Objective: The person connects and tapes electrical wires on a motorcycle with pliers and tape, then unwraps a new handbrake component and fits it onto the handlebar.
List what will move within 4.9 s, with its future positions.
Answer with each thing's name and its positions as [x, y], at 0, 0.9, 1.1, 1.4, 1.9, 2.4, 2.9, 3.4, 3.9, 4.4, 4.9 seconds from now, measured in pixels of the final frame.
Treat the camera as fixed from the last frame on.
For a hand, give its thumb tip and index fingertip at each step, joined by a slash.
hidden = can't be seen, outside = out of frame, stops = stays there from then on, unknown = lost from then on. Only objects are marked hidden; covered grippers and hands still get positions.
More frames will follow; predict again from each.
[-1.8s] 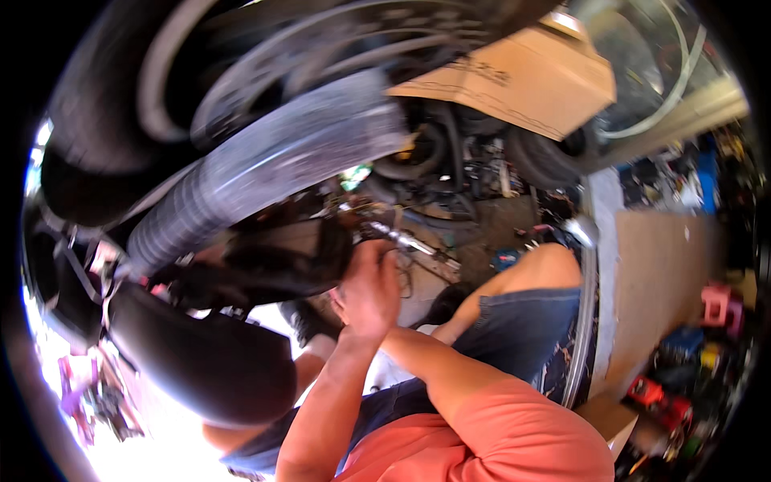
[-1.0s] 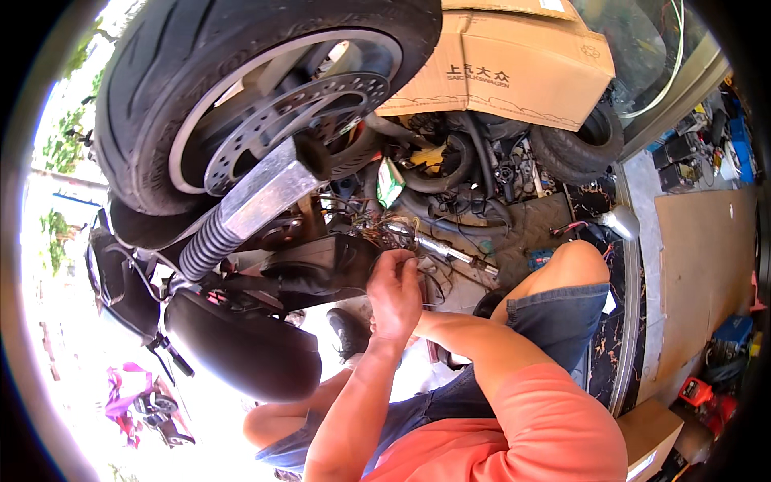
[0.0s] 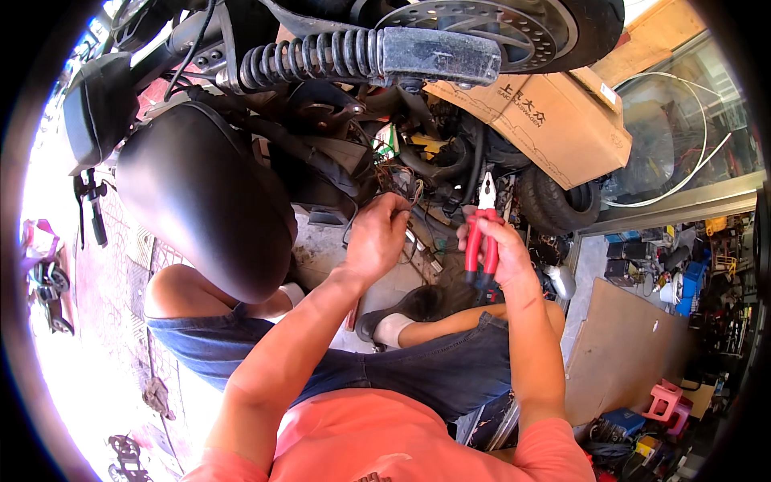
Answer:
red-handled pliers: [484, 225] [466, 227] [452, 224] [428, 228] [428, 226] [426, 224] [423, 225] [432, 263] [379, 293] stops
left hand: [404, 212]/[401, 206] [400, 214]/[399, 195] [402, 216]/[400, 189] [409, 219]/[408, 193] [410, 219]/[411, 197] [409, 219]/[410, 197] [408, 220]/[409, 198] [409, 219]/[412, 210] [407, 223]/[405, 222] [400, 200]/[402, 192] [408, 209]/[396, 185]
right hand: [482, 223]/[467, 213] [478, 240]/[440, 210] [450, 258]/[429, 218] [442, 255]/[425, 235] [447, 246]/[433, 218] [428, 248]/[429, 224] [419, 242]/[428, 231] [420, 264]/[423, 270] [413, 261]/[413, 258] [436, 211]/[434, 206] [414, 208]/[412, 195]

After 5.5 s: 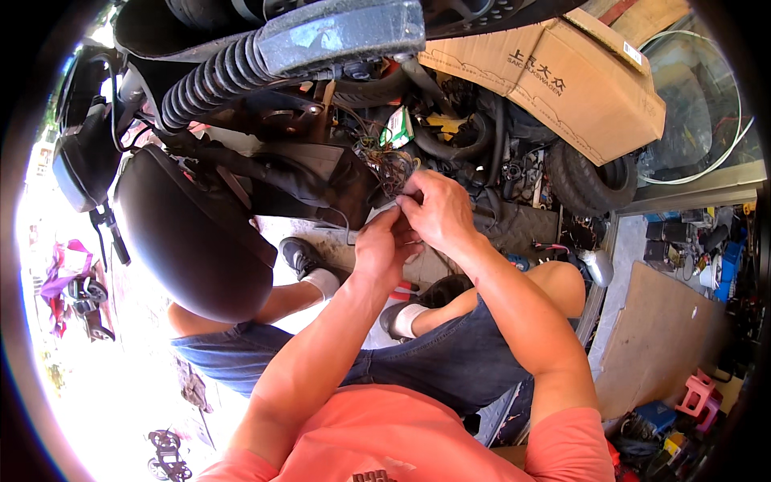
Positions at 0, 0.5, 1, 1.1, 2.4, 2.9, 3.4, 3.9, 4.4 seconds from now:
motorcycle wiring bundle: [393, 169] [393, 170] [389, 172] [382, 165] [381, 162] [405, 148] [404, 155] stops
left hand: [393, 210]/[408, 209] [397, 199]/[406, 194] [401, 203]/[408, 207] [401, 205]/[408, 210] [345, 258]/[342, 253] [403, 264]/[397, 252] [388, 246]/[394, 230] [395, 206]/[399, 193] [378, 181]/[391, 174]
right hand: [405, 199]/[414, 194] [407, 213]/[414, 212] [409, 158]/[414, 150] [400, 150]/[398, 139] [392, 144]/[385, 139] [424, 116]/[418, 114] [422, 121]/[419, 124] [422, 129]/[417, 130] [428, 125]/[418, 125]

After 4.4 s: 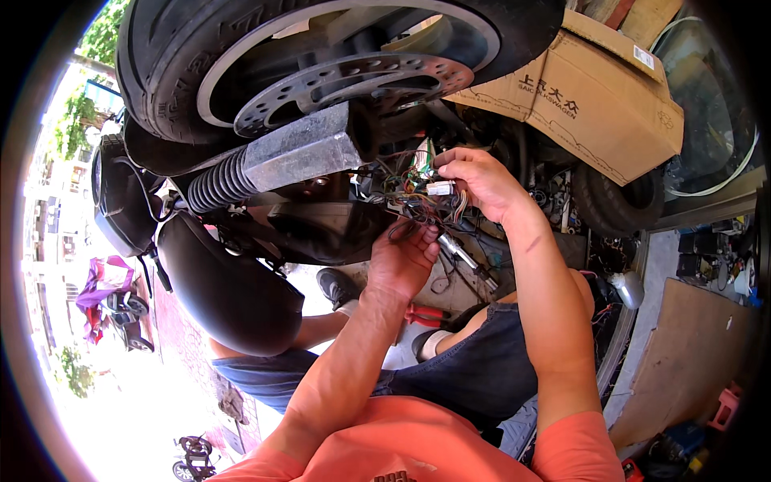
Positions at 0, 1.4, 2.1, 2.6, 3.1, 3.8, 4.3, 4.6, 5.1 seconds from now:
motorcycle wiring bundle: [424, 201] [418, 201] [417, 199] [418, 195] [388, 202] [400, 207] [388, 197] [381, 192] [371, 184]
left hand: [401, 222]/[413, 215] [409, 212]/[420, 211] [411, 206]/[425, 205] [405, 215]/[412, 208] [406, 214]/[410, 212] [404, 220]/[406, 204] [425, 220]/[446, 201] [389, 176]/[394, 166] [340, 179]/[341, 174]
right hand: [442, 167]/[433, 167] [441, 196]/[432, 179] [443, 195]/[437, 177] [447, 189]/[440, 173] [398, 189]/[403, 182] [395, 190]/[398, 186] [375, 179]/[377, 168] [375, 185]/[377, 175] [372, 191]/[372, 187]

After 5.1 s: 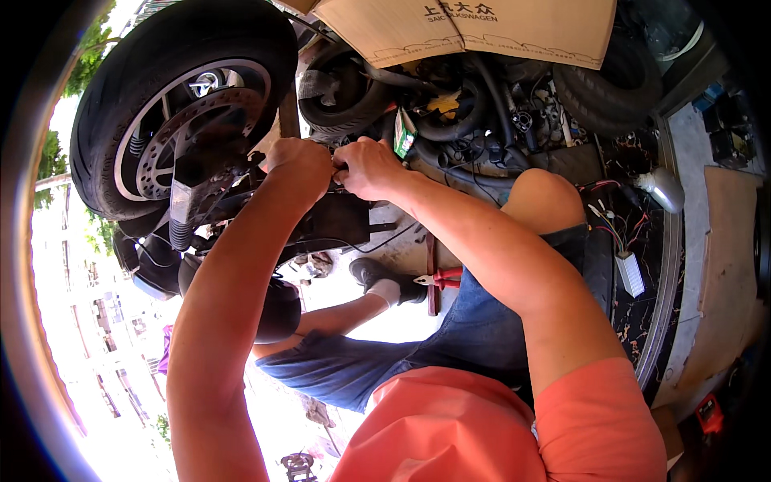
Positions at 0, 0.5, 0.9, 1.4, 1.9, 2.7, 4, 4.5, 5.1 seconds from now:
motorcycle wiring bundle: [336, 172] [331, 174] [333, 173] [333, 175] [334, 178] [337, 180] [349, 163] hidden hidden
left hand: [305, 180]/[308, 175] [317, 176]/[317, 175] [320, 175]/[318, 172] [321, 176]/[321, 173] [320, 177]/[322, 175] [320, 178]/[318, 182] [396, 352]/[397, 344] [368, 399]/[368, 386] [316, 314]/[318, 302]
right hand: [339, 178]/[340, 175] [340, 178]/[335, 172] [346, 178]/[338, 171] [347, 181]/[342, 172] [342, 184]/[344, 180] [349, 183]/[349, 181] [352, 140]/[352, 123] [262, 287]/[269, 244] [138, 272]/[149, 258]

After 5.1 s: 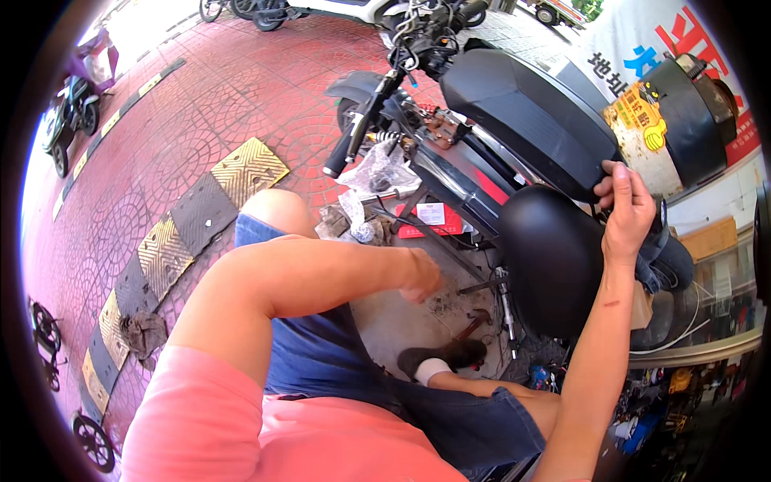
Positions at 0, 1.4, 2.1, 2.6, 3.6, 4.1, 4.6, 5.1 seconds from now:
bubble-wrapped part with black cable: [381, 172] [365, 172] [402, 208] [435, 194] [391, 202] [391, 208] stops
left hand: [420, 300]/[419, 290] [343, 206]/[354, 185] [351, 153]/[364, 156] [363, 155]/[369, 145] [352, 145]/[363, 141] [348, 142]/[359, 142] [346, 143]/[357, 153] [335, 135]/[351, 157]
right hand: [620, 165]/[604, 164] [354, 193]/[372, 184] [418, 202]/[409, 204] [457, 181]/[443, 184] [396, 183]/[395, 197] [389, 189]/[394, 208] stops

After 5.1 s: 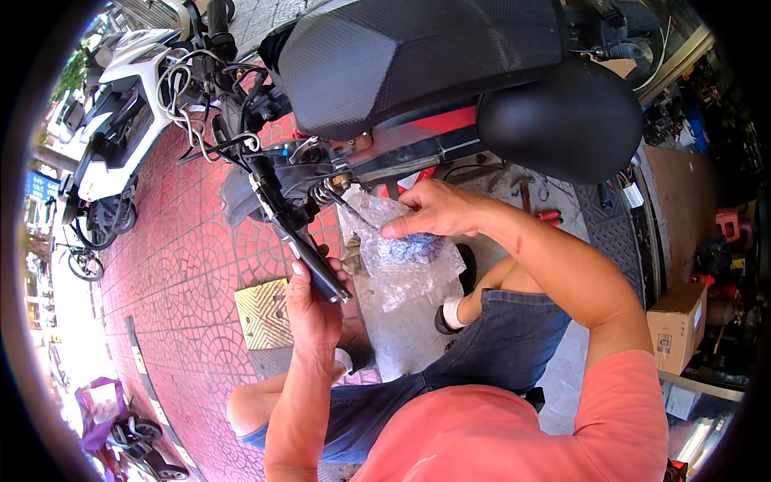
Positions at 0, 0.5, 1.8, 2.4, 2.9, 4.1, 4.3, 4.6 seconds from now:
bubble-wrapped part with black cable: [407, 249] [409, 251] [408, 252] [408, 254] [408, 251] [401, 203] [404, 195] [404, 193]
left hand: [292, 264]/[322, 251] [290, 263]/[325, 247] [289, 264]/[327, 249] [326, 267]/[350, 263] [368, 242]/[391, 229] [411, 290]/[414, 272] [413, 298]/[428, 296] [408, 315]/[423, 316]
right hand: [385, 236]/[404, 234] [387, 236]/[399, 233] [385, 238]/[413, 235] [388, 241]/[401, 239] [403, 259]/[392, 245] [402, 200]/[392, 189] [406, 190]/[397, 177] [407, 187]/[399, 176]

